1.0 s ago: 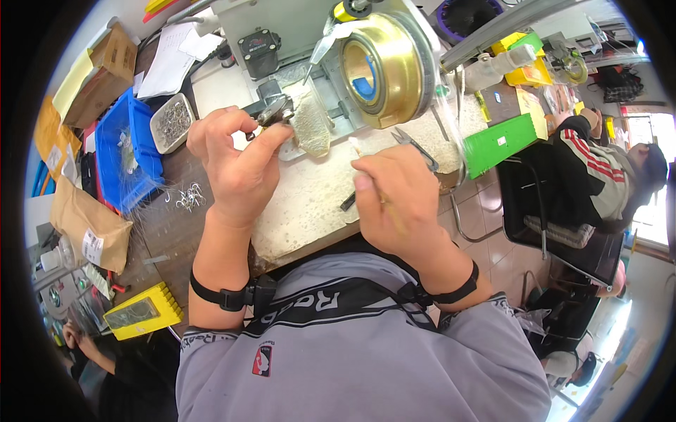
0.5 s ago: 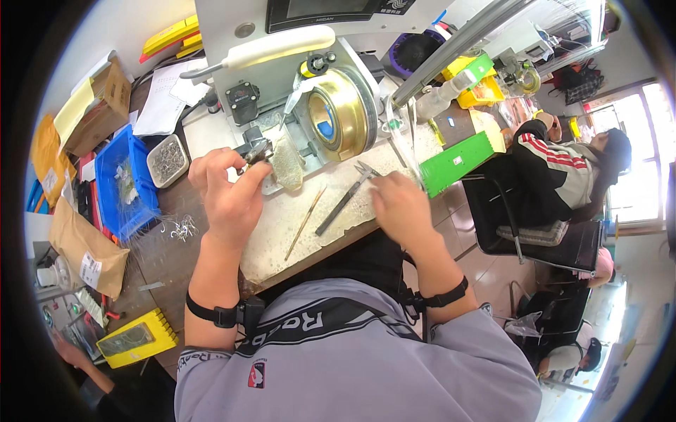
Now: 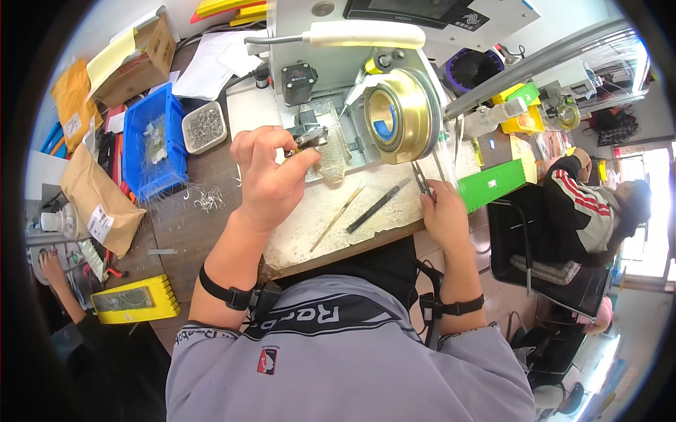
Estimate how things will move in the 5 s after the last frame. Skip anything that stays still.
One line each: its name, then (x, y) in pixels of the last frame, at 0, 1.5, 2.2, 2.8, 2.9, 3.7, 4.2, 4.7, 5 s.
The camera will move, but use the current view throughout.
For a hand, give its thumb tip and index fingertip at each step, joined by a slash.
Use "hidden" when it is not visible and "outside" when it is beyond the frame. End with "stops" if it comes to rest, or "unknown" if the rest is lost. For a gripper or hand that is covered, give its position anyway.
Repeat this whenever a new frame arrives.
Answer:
small metal thread snips: (424, 183) (444, 182) (442, 184) (442, 184) (442, 183) (443, 184) (442, 184) (450, 196) (429, 230)
left hand: (301, 162)/(313, 156) (285, 132)/(278, 133) (265, 141)/(258, 144) (264, 146)/(260, 154) (258, 137)/(262, 142) (279, 132)/(284, 128) (280, 133)/(285, 127) (279, 124)/(276, 114) (305, 132)/(303, 119)
right hand: (424, 198)/(428, 186) (428, 191)/(428, 193) (426, 191)/(427, 194) (426, 191)/(426, 193) (426, 191)/(427, 193) (427, 191)/(427, 193) (427, 191)/(427, 193) (432, 201)/(433, 202) (405, 230)/(401, 220)

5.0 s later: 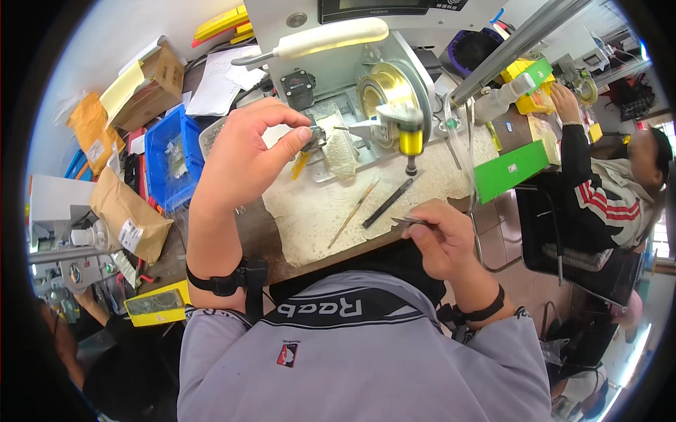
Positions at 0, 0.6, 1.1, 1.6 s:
small metal thread snips: (414, 222) (361, 164) (356, 153) (351, 152)
left hand: (305, 136)/(304, 125) (308, 136)/(302, 135) (315, 144)/(310, 144) (312, 149)/(308, 147)
right hand: (415, 223)/(411, 213) (352, 174)/(352, 156) (345, 169)/(358, 137) (348, 166)/(356, 143)

